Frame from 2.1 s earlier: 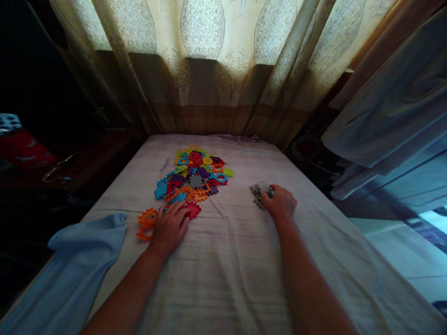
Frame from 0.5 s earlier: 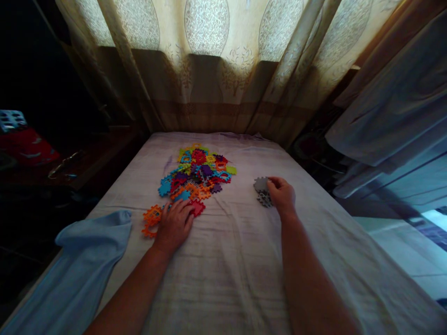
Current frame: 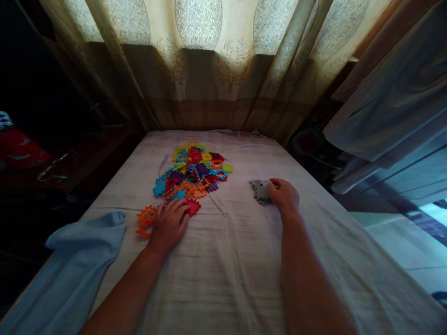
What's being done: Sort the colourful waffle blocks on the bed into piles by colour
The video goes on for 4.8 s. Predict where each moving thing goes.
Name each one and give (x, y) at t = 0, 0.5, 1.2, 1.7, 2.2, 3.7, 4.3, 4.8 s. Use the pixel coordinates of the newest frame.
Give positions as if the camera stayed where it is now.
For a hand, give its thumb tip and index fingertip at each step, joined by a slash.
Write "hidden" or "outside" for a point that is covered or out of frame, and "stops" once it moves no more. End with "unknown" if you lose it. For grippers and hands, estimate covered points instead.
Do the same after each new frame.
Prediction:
grey waffle block: hidden (201, 182) (197, 176) (271, 182) hidden hidden hidden hidden
left hand: (187, 214)/(190, 208) (187, 215)/(191, 208) (187, 215)/(191, 208) (187, 214)/(191, 209) (188, 215)/(191, 209) (189, 222)/(195, 218) (169, 217)/(171, 208) (161, 203)/(162, 196)
right hand: (271, 184)/(269, 180) (206, 188)/(204, 188) (201, 184)/(199, 185) (272, 189)/(272, 191) (242, 184)/(240, 185) (266, 199)/(263, 196) (246, 220)/(242, 219) (247, 221)/(242, 218)

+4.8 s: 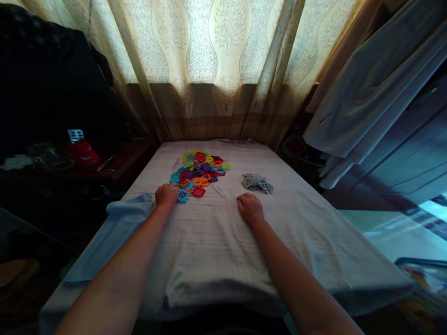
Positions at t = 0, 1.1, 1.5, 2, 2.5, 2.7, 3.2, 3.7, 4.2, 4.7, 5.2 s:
pile of multicoloured waffle blocks: (198, 174) (198, 174) (198, 174) (198, 174) (198, 174) (198, 174) (198, 174) (198, 174) (198, 174) (198, 174) (193, 182)
pile of grey waffle blocks: (257, 183) (257, 183) (257, 183) (257, 183) (257, 183) (257, 183) (253, 180) (252, 169) (256, 167) stops
solid grey waffle block: hidden hidden (176, 175) (181, 179) (213, 188) (231, 186) hidden hidden hidden hidden hidden
solid blue waffle block: (175, 178) (175, 178) (172, 180) (170, 182) stops
left hand: (176, 189)/(177, 186) (179, 187)/(177, 184) (180, 185)/(178, 180) (182, 184)/(183, 177) (207, 183)/(203, 182) (217, 188)/(212, 187) (211, 194)/(208, 190) (202, 189)/(200, 188) (197, 187)/(195, 188) (172, 187)/(171, 185) (167, 188)/(167, 187)
right hand: (240, 201)/(237, 200) (240, 201)/(237, 201) (241, 201)/(237, 202) (240, 201)/(237, 201) (220, 193)/(223, 181) (232, 183)/(230, 177) (246, 188)/(252, 176) (246, 171)/(254, 164) (243, 168)/(246, 160) (218, 155)/(220, 151) (188, 157)/(192, 156)

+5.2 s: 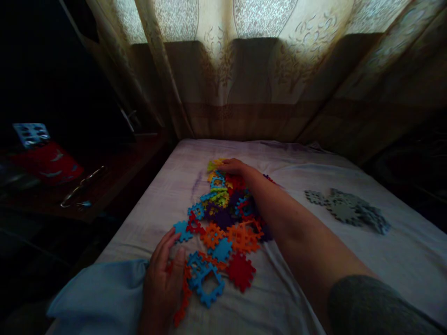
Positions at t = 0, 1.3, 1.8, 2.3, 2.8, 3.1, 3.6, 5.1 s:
pile of multicoloured waffle blocks: (223, 221) (238, 258) (240, 251) (242, 253) (237, 249) stops
blue four-hole waffle block: hidden hidden hidden (297, 286) (297, 286) (302, 279) (352, 267) hidden
blue open waffle block: hidden hidden (299, 235) (299, 235) (299, 235) (299, 235) (299, 235) (324, 239)
left hand: (179, 249)/(179, 236) (201, 250)/(194, 228) (278, 334)/(279, 307) (239, 309)/(241, 290) (184, 281)/(185, 262) (183, 278)/(183, 262) (179, 272)/(179, 256) (181, 262)/(180, 246)
right hand: (215, 168)/(220, 165) (255, 223)/(245, 212) (318, 282)/(304, 268) (313, 295)/(302, 279) (292, 297)/(284, 286) (311, 292)/(299, 282) (381, 273)/(359, 265) (343, 249)/(328, 236)

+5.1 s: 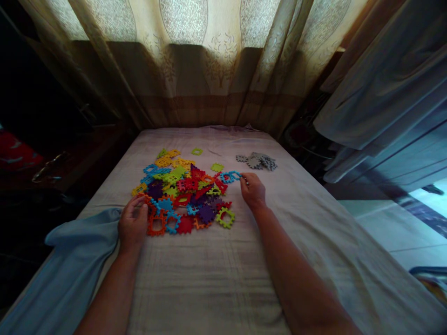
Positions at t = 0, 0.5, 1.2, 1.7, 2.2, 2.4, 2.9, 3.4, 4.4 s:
blue open waffle block: (234, 176) (254, 181) (257, 185) (257, 185) hidden hidden hidden hidden hidden
blue open waffle block: (226, 179) (226, 179) (226, 179) (228, 182) (259, 180) (256, 186) (254, 187) (254, 187) hidden
blue four-hole waffle block: (191, 210) (191, 210) (191, 210) (191, 210) (191, 210) (191, 210) (191, 210) (191, 209) (250, 188)
right hand: (242, 179)/(238, 175) (260, 180)/(258, 179) (234, 187)/(229, 178) (232, 188)/(230, 186) (258, 182)/(256, 182) (257, 185)/(255, 186) (204, 199)/(202, 196) (193, 214)/(193, 213) (255, 180)/(255, 179)

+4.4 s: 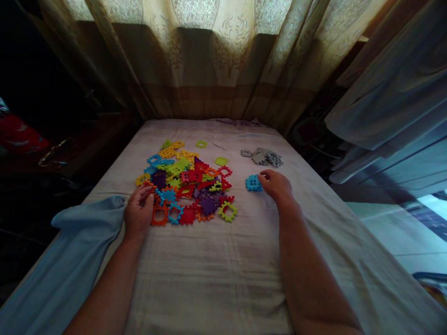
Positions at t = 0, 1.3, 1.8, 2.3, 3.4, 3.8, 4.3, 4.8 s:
blue square-frame waffle block: (175, 213) (179, 212) (245, 170) (253, 179) hidden hidden hidden hidden
blue waffle block: (168, 195) (168, 195) (168, 195) (168, 195) (202, 185) (273, 173) (269, 178) (264, 183)
left hand: (151, 194)/(151, 188) (154, 195)/(155, 188) (155, 195)/(155, 189) (158, 195)/(156, 189) (175, 199)/(177, 193) (174, 199)/(175, 193) (175, 200)/(176, 194) (181, 204)/(184, 196)
right hand: (259, 176)/(259, 175) (185, 214)/(180, 212) (251, 172)/(248, 171) (263, 174)/(262, 172) (213, 186)/(212, 185) (275, 173)/(276, 171) (254, 173)/(254, 171) (194, 201)/(187, 190)

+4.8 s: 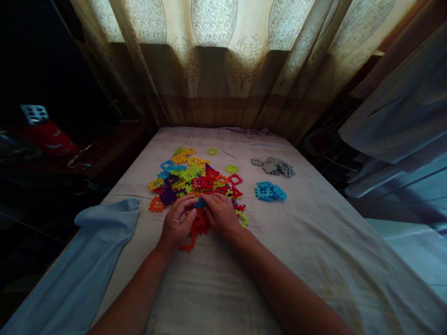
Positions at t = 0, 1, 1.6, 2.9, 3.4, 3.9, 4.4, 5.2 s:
solid blue waffle block: (200, 203) (277, 191) (277, 191) hidden hidden hidden hidden hidden
blue open waffle block: (166, 167) (166, 167) (185, 163) hidden hidden hidden hidden hidden
solid blue waffle block: hidden hidden hidden (191, 208) (208, 193) (279, 193) stops
left hand: (193, 208)/(196, 201) (164, 178)/(164, 173) (181, 164)/(181, 164) (170, 204)/(173, 197) stops
right hand: (205, 206)/(199, 195) (288, 191)/(290, 184) (279, 194)/(277, 188) (187, 216)/(192, 208) (212, 198)/(208, 195) (291, 194)/(286, 192) (289, 198)/(287, 194) (288, 198)/(284, 193)

